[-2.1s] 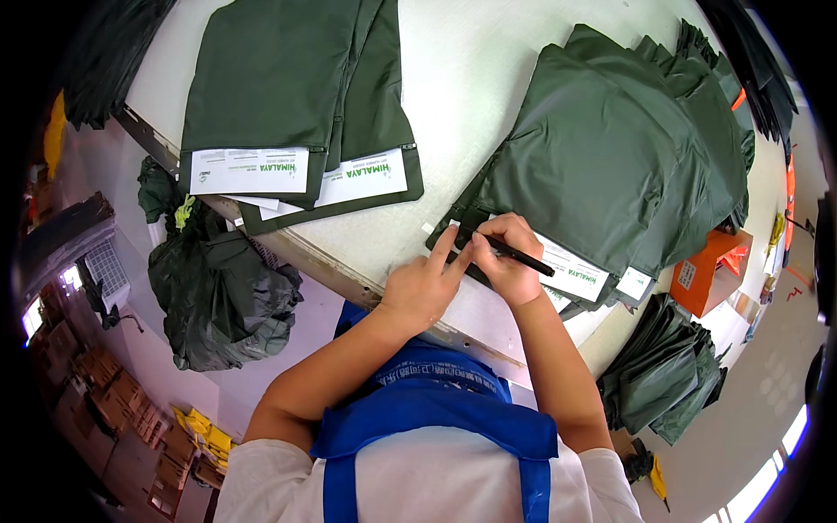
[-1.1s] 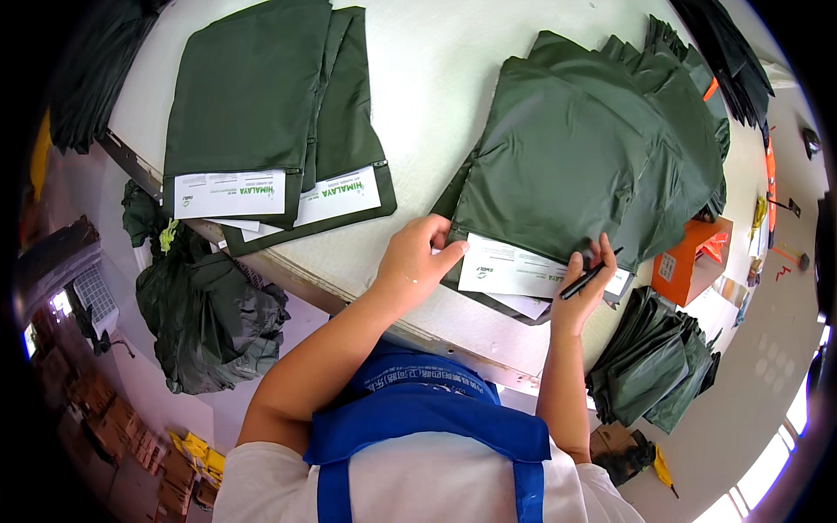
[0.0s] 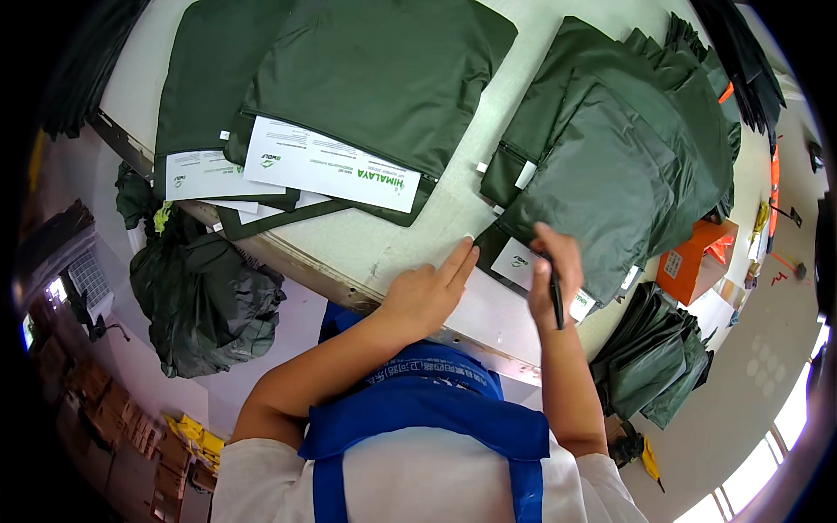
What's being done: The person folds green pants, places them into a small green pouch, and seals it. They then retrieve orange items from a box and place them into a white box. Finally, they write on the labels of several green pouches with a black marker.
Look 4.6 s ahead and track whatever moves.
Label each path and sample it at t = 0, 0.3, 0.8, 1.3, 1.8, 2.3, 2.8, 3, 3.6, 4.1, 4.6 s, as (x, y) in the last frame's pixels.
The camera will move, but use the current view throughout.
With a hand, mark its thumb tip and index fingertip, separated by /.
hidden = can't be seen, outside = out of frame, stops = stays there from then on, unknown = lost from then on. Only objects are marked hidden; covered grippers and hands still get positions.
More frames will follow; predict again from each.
black marker: (556, 295) (521, 271) (514, 270) (631, 290) (597, 217) (574, 222) (577, 222) (591, 230) (632, 250) (647, 258) (597, 253)
green pouch with white label: (588, 196) (586, 197) (585, 197) (572, 193) (358, 45) stops
green pouch with white label: hidden hidden hidden hidden (605, 180) (623, 185) (623, 185) (623, 185) (623, 185) (623, 185) (608, 175)
green pouch with white label: (543, 105) (543, 105) (543, 105) (543, 105) (543, 105) (543, 105) (543, 105) (543, 105) (576, 110) (524, 104) (336, 36)
left hand: (452, 288)/(469, 256) (444, 289)/(466, 254) (447, 286)/(466, 258) (483, 207)/(477, 197) (459, 210)/(480, 176) (507, 252)/(531, 215) (506, 252)/(530, 215) (510, 252)/(531, 215) (561, 202)/(549, 182) (439, 64)/(417, 53) (518, 266)/(533, 218)
right hand: (529, 254)/(540, 234) (484, 253)/(492, 254) (485, 251)/(492, 252) (632, 263)/(638, 245) (578, 210)/(607, 190) (543, 202)/(546, 198) (550, 202)/(552, 199) (568, 208)/(567, 205) (630, 237)/(630, 218) (643, 236)/(650, 213) (584, 248)/(608, 232)

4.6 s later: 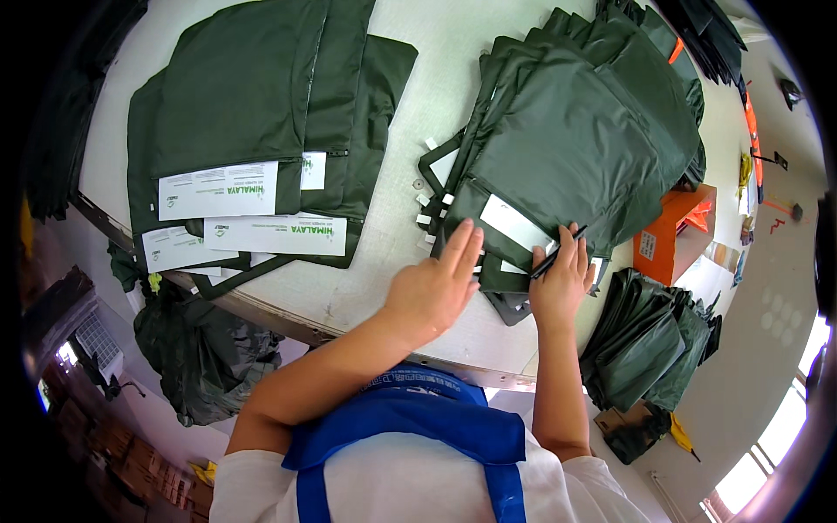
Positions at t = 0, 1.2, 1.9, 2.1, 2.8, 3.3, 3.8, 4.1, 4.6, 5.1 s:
black marker: (556, 254) (517, 227) (596, 259) (556, 237) (535, 240) (531, 238) (571, 244) (533, 254) (519, 245) (495, 250)
green pouch with white label: (556, 170) (562, 167) (507, 161) (369, 110) (308, 96) (308, 96) (308, 96) hidden hidden hidden
green pouch with white label: hidden hidden hidden (584, 178) (584, 178) (584, 178) (578, 171) (363, 124) (333, 124) (333, 124)
left hand: (465, 284)/(470, 235) (451, 268)/(472, 235) (393, 151)/(385, 147) (235, 122)/(228, 108) (463, 276)/(486, 243) (463, 275)/(485, 246) (483, 216)/(470, 207) (237, 136)/(215, 121) (451, 272)/(453, 236) (453, 269)/(456, 239)
right hand: (540, 250)/(564, 229) (486, 212)/(492, 208) (583, 248)/(587, 226) (540, 233)/(550, 211) (508, 228)/(515, 223) (506, 224)/(512, 223) (573, 247)/(569, 220) (504, 237)/(513, 233) (490, 228)/(501, 229) (464, 234)/(476, 234)

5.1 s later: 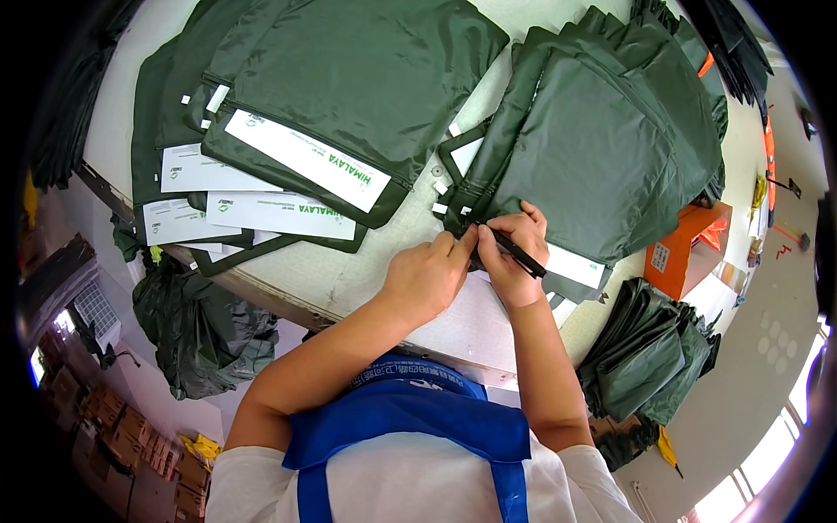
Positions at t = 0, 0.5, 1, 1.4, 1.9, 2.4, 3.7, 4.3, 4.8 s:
black marker: (511, 248) (543, 265) (520, 286) (532, 285) (569, 266) (528, 262) (530, 238) (520, 237) (561, 242)
green pouch with white label: (582, 177) (582, 177) (575, 179) (581, 178) (594, 176) (585, 170) (261, 49) stops
left hand: (464, 264)/(470, 232) (466, 276)/(458, 248) (470, 259)/(464, 256) (476, 262)/(470, 260) (480, 242)/(475, 215) (506, 219)/(497, 216) (463, 268)/(478, 225) (454, 272)/(478, 228) (503, 252)/(493, 231)
right hand: (480, 228)/(493, 230) (506, 239)/(518, 241) (486, 265)/(500, 268) (499, 265)/(514, 261) (552, 250)/(560, 239) (506, 259)/(521, 239) (503, 224)/(511, 216) (492, 219)/(502, 219) (543, 226)/(552, 220)

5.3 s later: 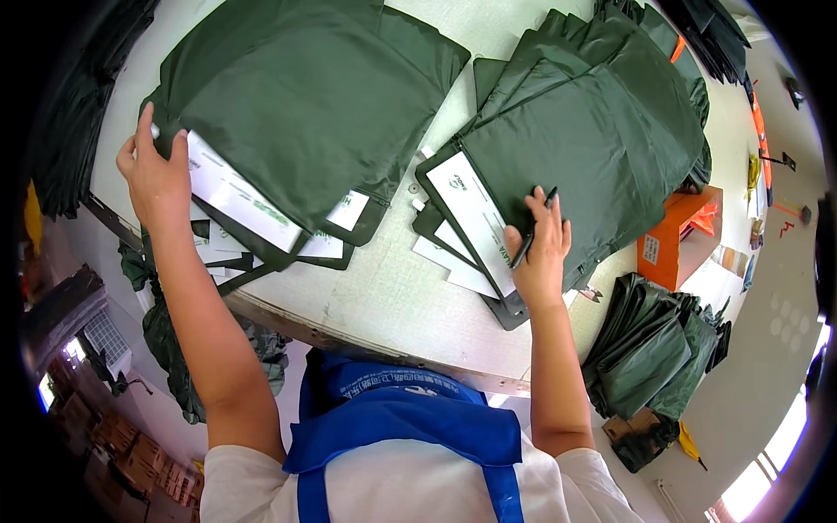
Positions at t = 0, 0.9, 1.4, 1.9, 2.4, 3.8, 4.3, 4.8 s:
black marker: (534, 230) (518, 239) (525, 238) (525, 195) (525, 191) (556, 258) (502, 243) (497, 244)
green pouch with white label: (281, 137) (231, 194) stops
green pouch with white label: (549, 190) (562, 218) (561, 212) (245, 79) stops
left hand: (178, 129)/(162, 105) (457, 200)/(454, 202) (458, 202)/(453, 198) (461, 154)/(461, 154) (463, 153)/(459, 153) (373, 193)/(370, 160) (439, 219)/(433, 215) (435, 219)/(432, 219)
right hand: (514, 230)/(533, 204) (490, 226)/(498, 221) (496, 219)/(503, 215) (498, 179)/(504, 175) (502, 178)/(509, 173) (536, 256)/(562, 235) (475, 233)/(480, 225) (471, 235)/(476, 230)

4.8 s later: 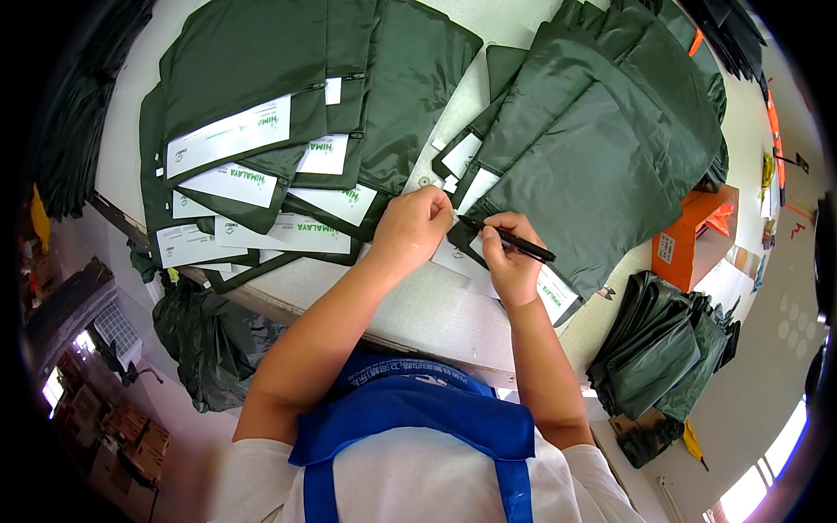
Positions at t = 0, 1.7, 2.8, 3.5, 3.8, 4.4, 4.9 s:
black marker: (510, 239) (507, 211) (543, 256) (579, 272) (550, 255) (604, 257) (594, 236)
green pouch with white label: (578, 196) (577, 192) (593, 195) (612, 184) (605, 185) (628, 168) (623, 161)
left hand: (447, 212)/(444, 212) (438, 183)/(437, 179) (455, 203)/(459, 194) (475, 203)/(475, 168) (479, 254)/(473, 225) (502, 212)/(496, 188) (551, 177)/(557, 183)
right hand: (483, 230)/(489, 225) (480, 198)/(486, 190) (517, 266)/(533, 242) (564, 263)/(568, 258) (501, 272)/(542, 239) (578, 261)/(591, 245) (571, 244)/(583, 219)

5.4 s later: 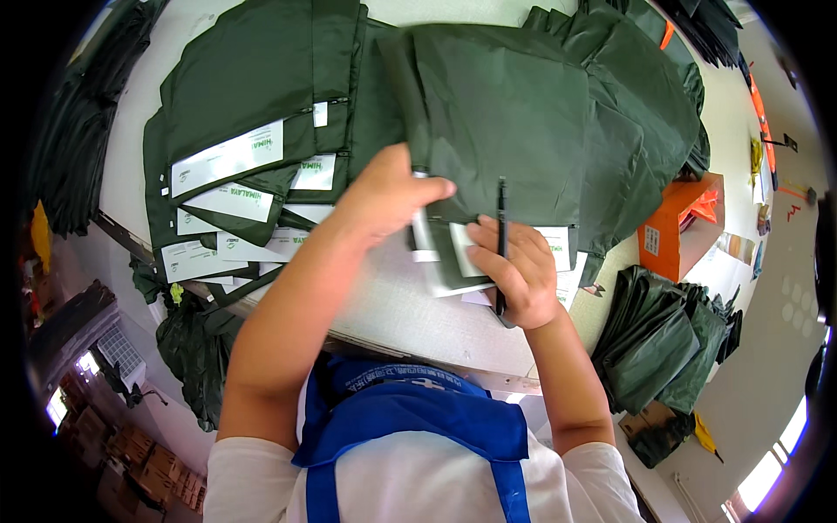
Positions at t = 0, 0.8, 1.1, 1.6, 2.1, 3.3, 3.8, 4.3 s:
black marker: (501, 247) (562, 243) (525, 274) (508, 274) (518, 227) (540, 246) (523, 257) (569, 262)
green pouch with white label: (497, 157) (278, 110) stops
green pouch with large white label: hidden (571, 195) (569, 199) (569, 197) (573, 189) (569, 190) (579, 193) (598, 178)
left hand: (457, 189)/(450, 170) (462, 253)/(454, 229) (459, 245)/(457, 243) (457, 239)/(458, 242) (452, 184)/(445, 173) (466, 275)/(461, 265) (455, 212)/(450, 188) (482, 231)/(490, 227)
right hand: (478, 271)/(478, 249) (524, 248)/(554, 220) (503, 266)/(509, 261) (490, 264)/(494, 262) (496, 217)/(508, 211) (500, 263)/(526, 227) (480, 303)/(513, 247) (528, 278)/(549, 259)

